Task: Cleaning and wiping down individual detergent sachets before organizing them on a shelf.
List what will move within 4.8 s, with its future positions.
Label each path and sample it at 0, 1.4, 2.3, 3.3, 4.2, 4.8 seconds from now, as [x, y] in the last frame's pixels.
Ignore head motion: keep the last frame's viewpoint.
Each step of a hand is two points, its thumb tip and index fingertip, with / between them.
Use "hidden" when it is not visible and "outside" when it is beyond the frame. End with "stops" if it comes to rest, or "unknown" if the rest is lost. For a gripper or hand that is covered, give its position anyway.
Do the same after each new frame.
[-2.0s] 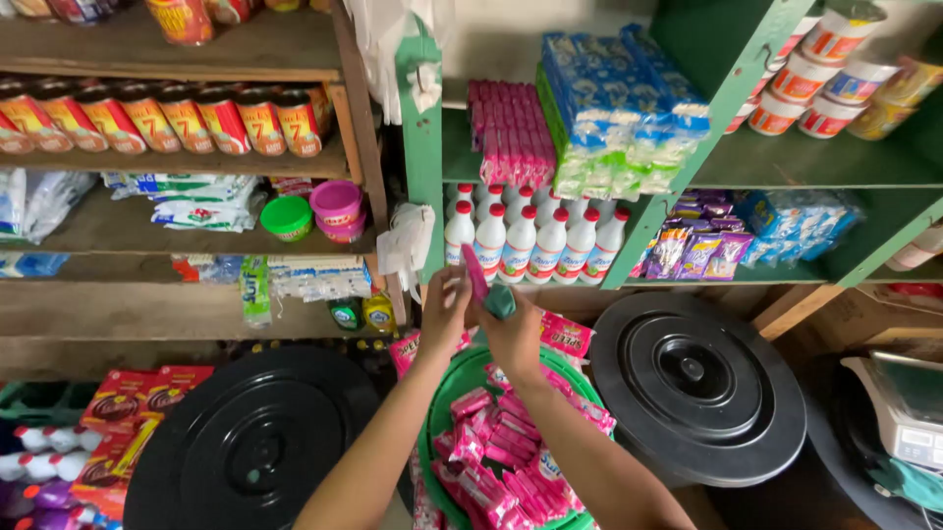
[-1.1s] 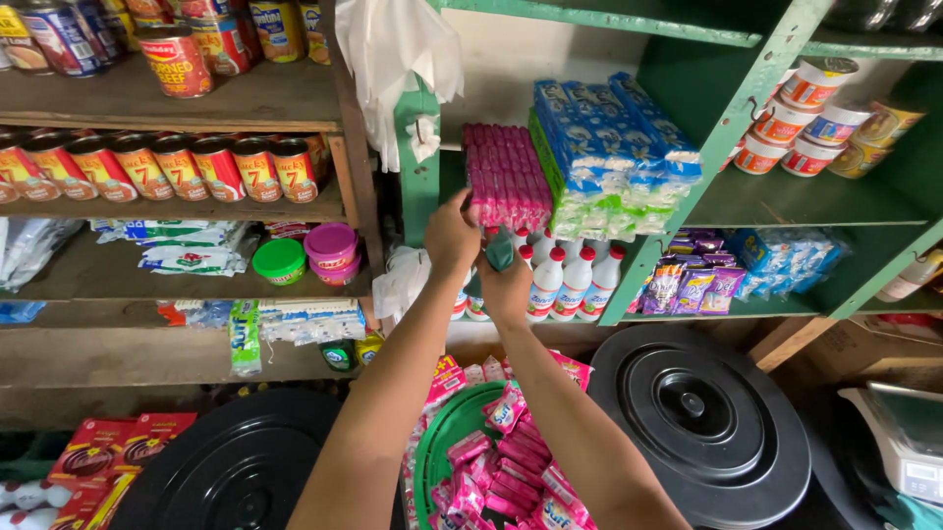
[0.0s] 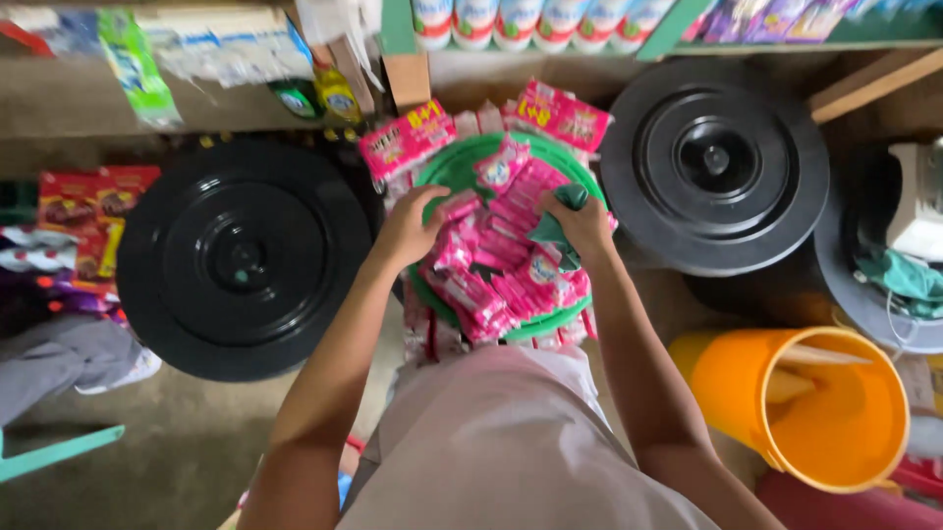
teal cleaning cloth: [560, 215] [500, 222] [422, 225] [435, 222] [488, 236] [450, 181]
pink detergent sachet: [457, 208] [452, 232] [426, 178] [417, 182] [407, 179] [417, 170]
left hand: [443, 210]/[446, 190] [443, 242]/[456, 231] [389, 182]/[429, 154] [389, 183]/[438, 160] [379, 173]/[384, 139] [435, 197]/[468, 179]
right hand: [544, 198]/[546, 205] [508, 221]/[505, 209] [422, 260]/[409, 214] [428, 252]/[425, 202] [523, 215]/[493, 204] [446, 203]/[436, 162]

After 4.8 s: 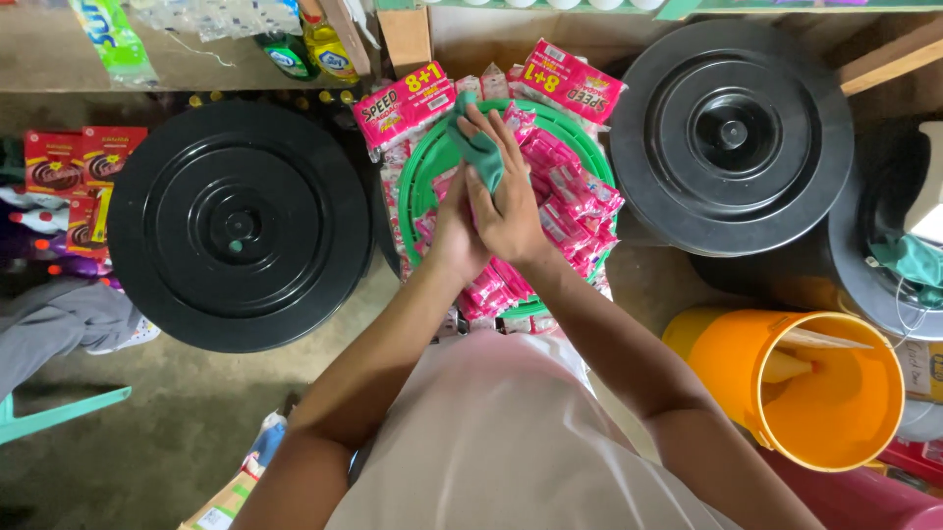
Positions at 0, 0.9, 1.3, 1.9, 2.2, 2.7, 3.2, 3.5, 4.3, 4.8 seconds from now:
teal cleaning cloth: [477, 147] [462, 175] [486, 146] [489, 155] [483, 164] [494, 214] [518, 214] [521, 209] outside outside
pink detergent sachet: [443, 136] [457, 120] hidden hidden hidden [443, 142] [482, 164] [478, 164] outside outside
left hand: [458, 162]/[493, 142] [436, 118]/[471, 85] [457, 147]/[495, 122] [456, 143]/[498, 120] [462, 145]/[503, 115] [417, 133]/[445, 106] [459, 152]/[459, 138] [460, 150]/[462, 153] outside outside
right hand: [472, 171]/[463, 126] [457, 219]/[448, 163] [471, 183]/[477, 128] [474, 192]/[485, 131] [474, 204]/[477, 144] [494, 213]/[475, 184] [497, 196]/[498, 213] [495, 203]/[496, 221] outside outside

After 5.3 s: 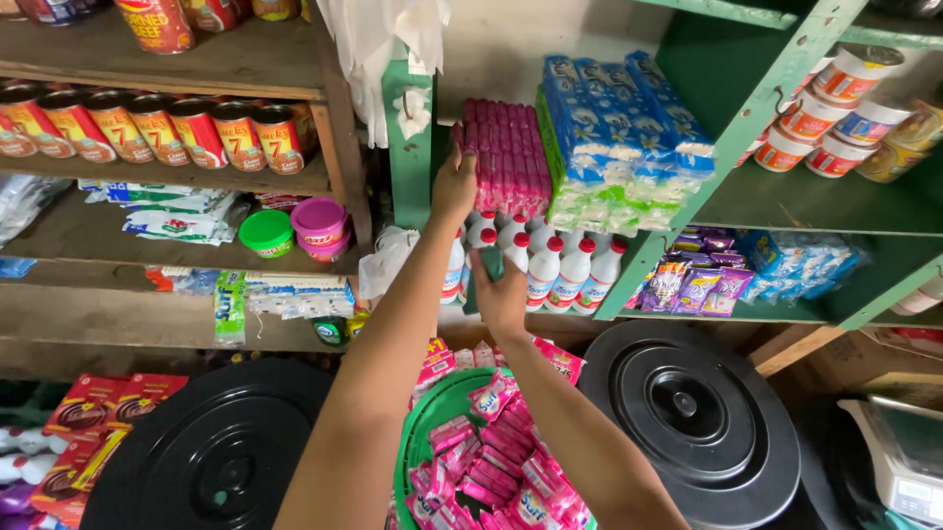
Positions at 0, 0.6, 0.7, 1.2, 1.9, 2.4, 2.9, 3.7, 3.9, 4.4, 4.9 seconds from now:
teal cleaning cloth: [488, 265] [489, 157] [488, 159] [487, 157] [521, 355] [545, 459] [532, 469] [476, 387] [461, 399] [467, 391] [486, 381]
pink detergent sachet: [451, 433] [451, 433] [451, 433] [451, 433] [451, 433] [452, 428] [451, 445] hidden hidden hidden [479, 416]
left hand: [469, 153]/[458, 138] [469, 117]/[461, 100] [469, 115]/[462, 101] [453, 114]/[465, 119] [444, 383]/[447, 369] [459, 455]/[451, 436] [451, 452]/[439, 437] [458, 413]/[473, 407] [462, 406]/[483, 392] [439, 397]/[479, 396] [466, 400]/[487, 392]
right hand: [474, 253]/[480, 261] [483, 162]/[495, 155] [482, 166]/[494, 156] [480, 162]/[492, 153] [525, 339]/[523, 333] [556, 464]/[544, 452] [555, 452]/[529, 456] [473, 404]/[487, 373] [457, 426]/[459, 387] [466, 416]/[461, 384] [506, 385]/[487, 373]

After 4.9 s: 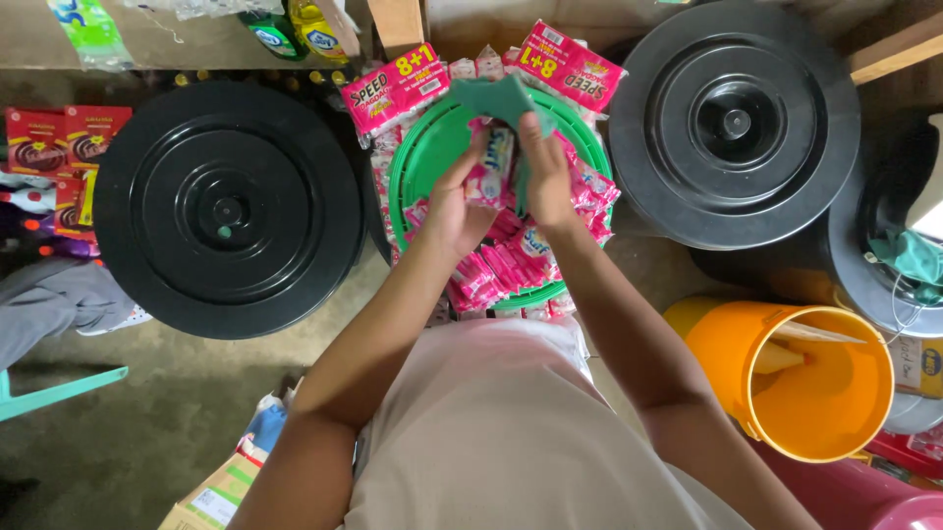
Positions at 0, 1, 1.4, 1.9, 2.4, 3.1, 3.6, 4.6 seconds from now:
teal cleaning cloth: [501, 106] [467, 140] [436, 177] [438, 157] [444, 149] [439, 159] [551, 146] [555, 114]
pink detergent sachet: [491, 165] [468, 134] [458, 120] [462, 114] [474, 120] [456, 113] [482, 172] [494, 65]
left hand: [472, 133]/[502, 119] [453, 131]/[484, 104] [431, 124]/[468, 88] [448, 134]/[473, 118] [434, 131]/[465, 101] [430, 116]/[468, 87] [470, 151]/[478, 147] [483, 127]/[456, 78]
right hand: [531, 115]/[502, 91] [462, 176]/[451, 127] [434, 224]/[420, 173] [430, 200]/[427, 150] [433, 189]/[443, 131] [432, 203]/[456, 132] [586, 116]/[569, 118] [518, 100]/[536, 120]

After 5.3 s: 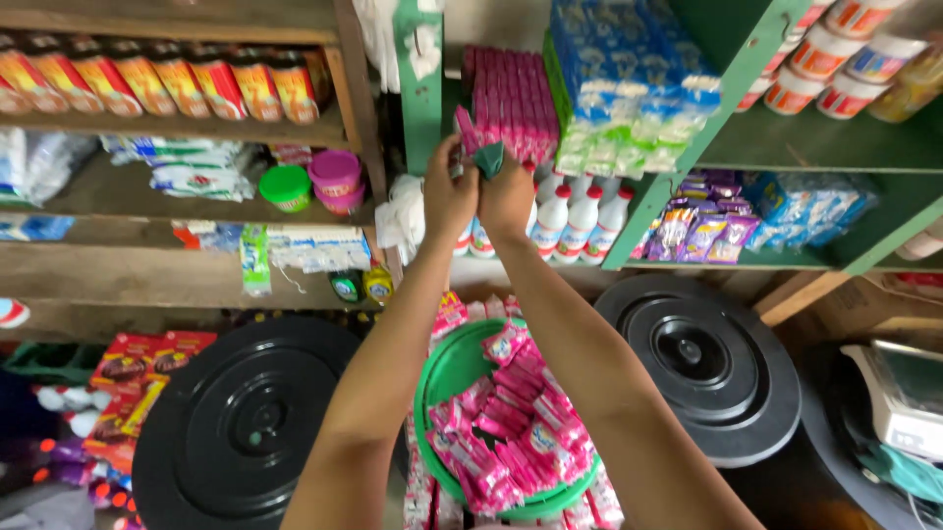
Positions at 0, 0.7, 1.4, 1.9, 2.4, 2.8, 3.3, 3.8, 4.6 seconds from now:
teal cleaning cloth: [489, 159] [493, 189] [491, 274] [502, 339] [493, 375] [593, 399] [551, 436] [541, 436] [512, 416]
pink detergent sachet: [467, 132] [468, 112] hidden hidden hidden hidden hidden hidden hidden
pink detergent sachet: hidden hidden hidden hidden hidden hidden hidden [527, 428] [476, 412]
left hand: [473, 158]/[460, 138] [478, 121]/[473, 111] [461, 114]/[474, 105] [497, 357]/[513, 340] [535, 470]/[546, 438] [592, 519]/[610, 476] [521, 423]/[532, 423] [511, 458]/[512, 436] [462, 401]/[484, 396]
right hand: [472, 160]/[487, 163] [472, 189]/[487, 185] [474, 269]/[483, 266] [483, 332]/[491, 345] [475, 370]/[477, 365] [578, 388]/[579, 389] [533, 448]/[558, 434] [529, 450]/[548, 431] [507, 385]/[500, 386]

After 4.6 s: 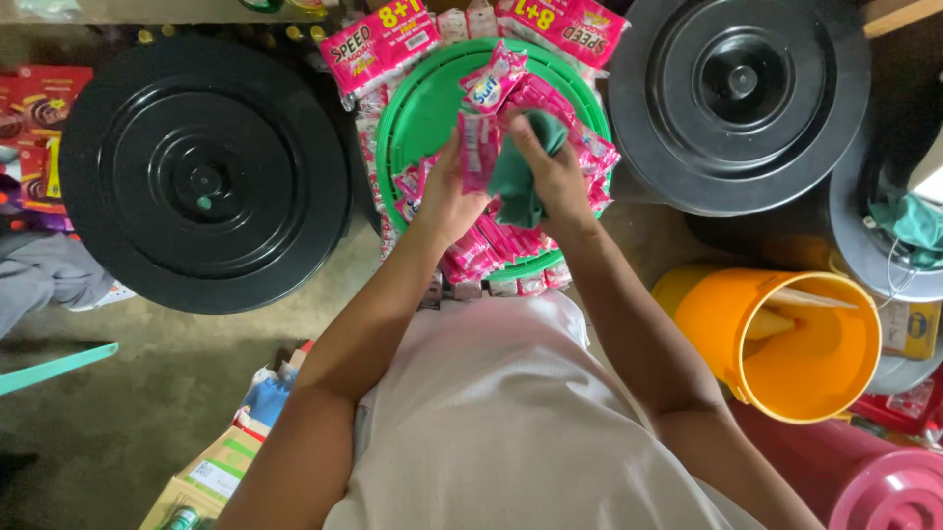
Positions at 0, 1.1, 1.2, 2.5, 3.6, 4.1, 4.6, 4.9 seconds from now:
teal cleaning cloth: [525, 165] [413, 146] [436, 92] [460, 82] [449, 83] [397, 105] [402, 142] [461, 83]
pink detergent sachet: [476, 150] [447, 87] [447, 93] [453, 151] [444, 154] [441, 129] [438, 101] hidden
left hand: [456, 137]/[486, 127] [431, 101]/[465, 71] [431, 99]/[464, 65] [441, 120]/[470, 99] [431, 111]/[472, 81] [397, 96]/[440, 55] [400, 107]/[444, 61] [445, 121]/[477, 102]
right hand: [520, 122]/[511, 121] [419, 184]/[404, 126] [438, 146]/[433, 83] [454, 102]/[467, 43] [436, 120]/[429, 57] [405, 160]/[400, 89] [406, 188]/[386, 128] [451, 109]/[470, 60]

